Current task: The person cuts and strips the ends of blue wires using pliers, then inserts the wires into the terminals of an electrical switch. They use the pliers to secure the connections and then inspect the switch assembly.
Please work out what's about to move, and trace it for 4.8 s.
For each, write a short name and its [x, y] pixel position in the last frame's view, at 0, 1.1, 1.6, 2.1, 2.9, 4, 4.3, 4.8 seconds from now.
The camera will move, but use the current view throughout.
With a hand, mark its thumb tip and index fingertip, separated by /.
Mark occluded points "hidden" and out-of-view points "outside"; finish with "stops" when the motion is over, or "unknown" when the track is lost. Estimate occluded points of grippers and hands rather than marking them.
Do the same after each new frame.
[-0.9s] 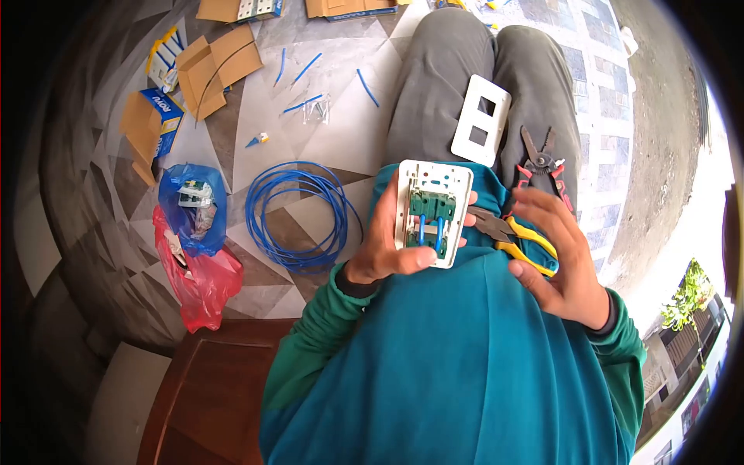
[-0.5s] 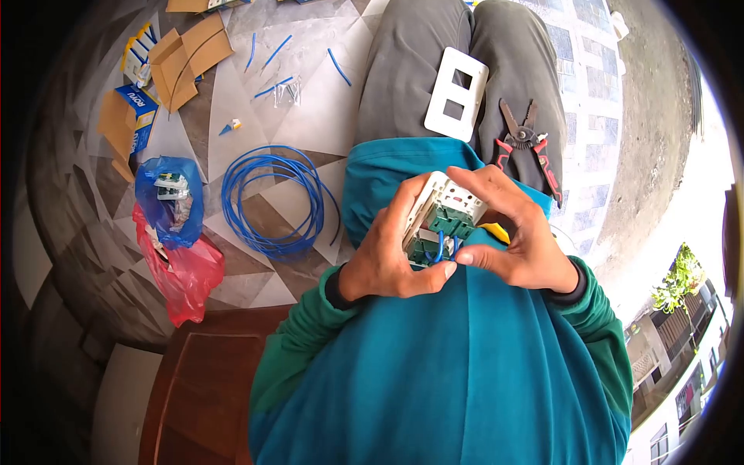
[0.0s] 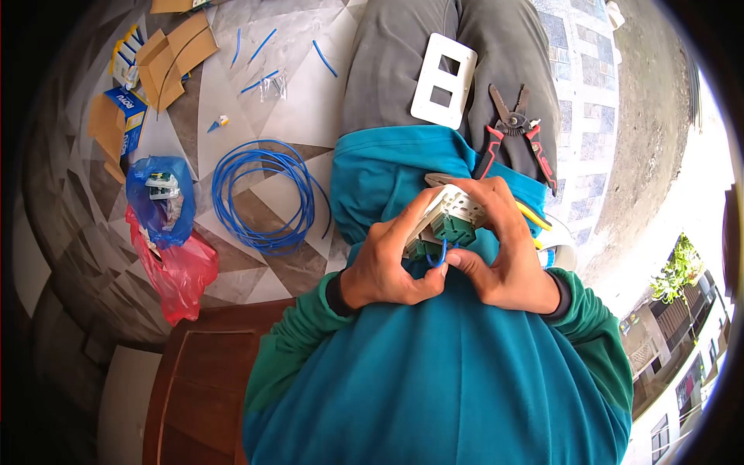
white and green electrical switch with blue wires: [443, 223] [433, 209] [446, 221] [444, 224] [440, 223] [438, 232] [435, 213] [429, 207]
left hand: [442, 264]/[436, 184] [415, 200]/[437, 164] [445, 248]/[438, 179] [441, 255]/[448, 180] [442, 256]/[447, 186] [459, 277]/[441, 199] [378, 185]/[444, 172] [441, 221]/[442, 171]
right hand: [449, 258]/[454, 181] [452, 215]/[436, 152] [452, 251]/[442, 177] [454, 263]/[444, 180] [439, 275]/[461, 168] [443, 262]/[440, 218] [493, 190]/[439, 181] [465, 205]/[432, 184]

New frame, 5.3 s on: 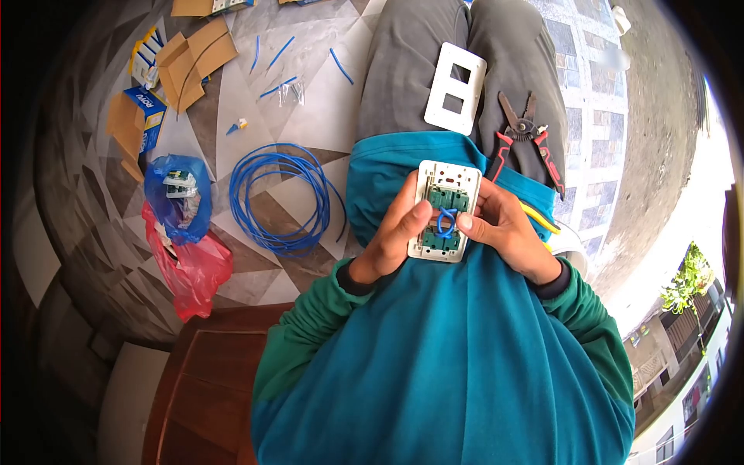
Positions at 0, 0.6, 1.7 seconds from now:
white and green electrical switch with blue wires: [443, 212] [443, 211] [339, 145]
left hand: [437, 207]/[449, 174] [444, 217]/[447, 170] [348, 136]/[295, 122]
right hand: [458, 216]/[442, 185] [449, 224]/[438, 183] [371, 201]/[357, 136]

